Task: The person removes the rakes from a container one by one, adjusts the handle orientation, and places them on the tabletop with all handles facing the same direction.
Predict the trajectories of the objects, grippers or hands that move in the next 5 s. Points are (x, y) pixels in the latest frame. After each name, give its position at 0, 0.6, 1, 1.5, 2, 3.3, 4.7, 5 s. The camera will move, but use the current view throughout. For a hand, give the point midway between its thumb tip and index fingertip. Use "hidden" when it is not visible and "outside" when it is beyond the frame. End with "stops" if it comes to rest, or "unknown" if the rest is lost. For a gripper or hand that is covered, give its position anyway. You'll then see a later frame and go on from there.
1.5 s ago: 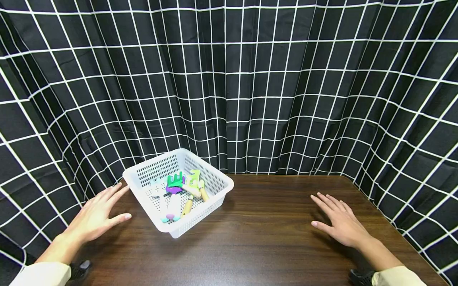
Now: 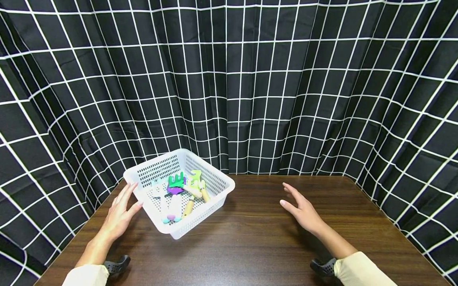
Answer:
right hand: (286, 192) (272, 190) (262, 190) (252, 191) (239, 188) (207, 177) (196, 193) (195, 198)

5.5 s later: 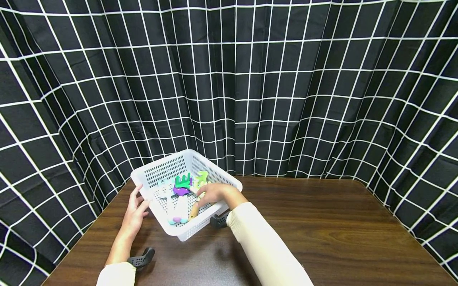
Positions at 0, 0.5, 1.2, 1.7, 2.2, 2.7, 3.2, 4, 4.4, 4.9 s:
dark green toy rake with wooden handle: (190, 187) (189, 187) (189, 186) (190, 186) (193, 187) (197, 188) (202, 194) (224, 192) (236, 180) (248, 175)
right hand: (202, 201) (201, 204) (200, 198) (204, 187) (206, 180) (212, 177) (223, 187) (249, 188) (264, 181) (272, 180)

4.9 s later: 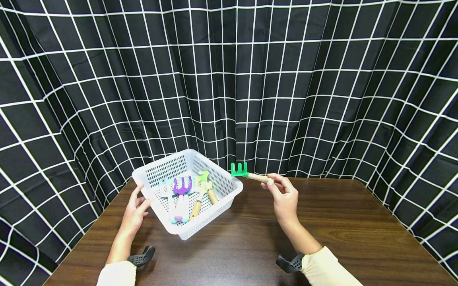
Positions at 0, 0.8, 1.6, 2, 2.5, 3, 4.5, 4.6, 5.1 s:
dark green toy rake with wooden handle: (249, 175) (257, 187) (252, 185) (251, 185) stops
right hand: (273, 179) (273, 188) (262, 197) (259, 199) (258, 198) (257, 198) (256, 197) (257, 194) (256, 180)

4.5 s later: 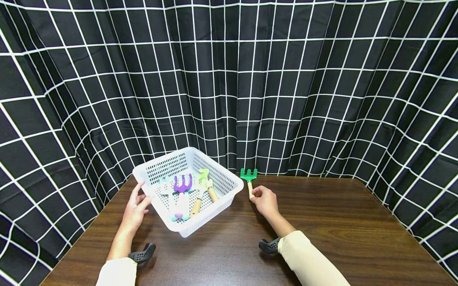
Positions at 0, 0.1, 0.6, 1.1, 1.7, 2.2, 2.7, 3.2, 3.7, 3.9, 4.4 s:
right hand: (257, 195) (258, 193) (257, 178) (240, 173) (222, 178) (216, 175) (210, 179) (208, 185) (207, 192) stops

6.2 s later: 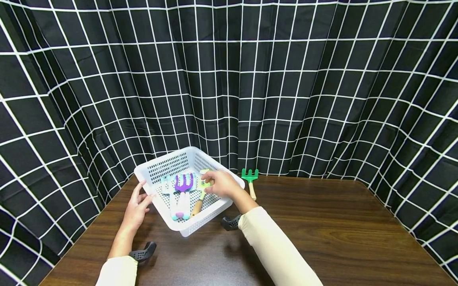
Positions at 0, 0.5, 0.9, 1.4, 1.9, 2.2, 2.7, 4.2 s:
light green toy rake with wooden handle: (208, 178) (210, 176) (212, 176) (214, 173) (229, 173) (237, 176) (246, 179) (276, 190)
right hand: (208, 185) (214, 177) (218, 172) (228, 169) (247, 170) (257, 175) (267, 186) (295, 197)

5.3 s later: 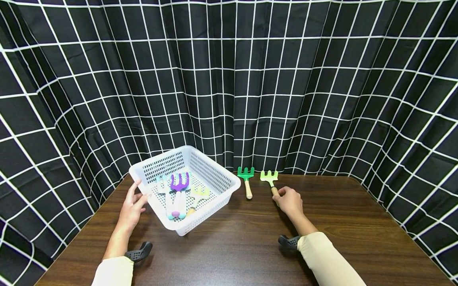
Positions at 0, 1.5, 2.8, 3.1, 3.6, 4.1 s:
right hand: (281, 195) (276, 196) (276, 186) (268, 181) (248, 174) (225, 181)

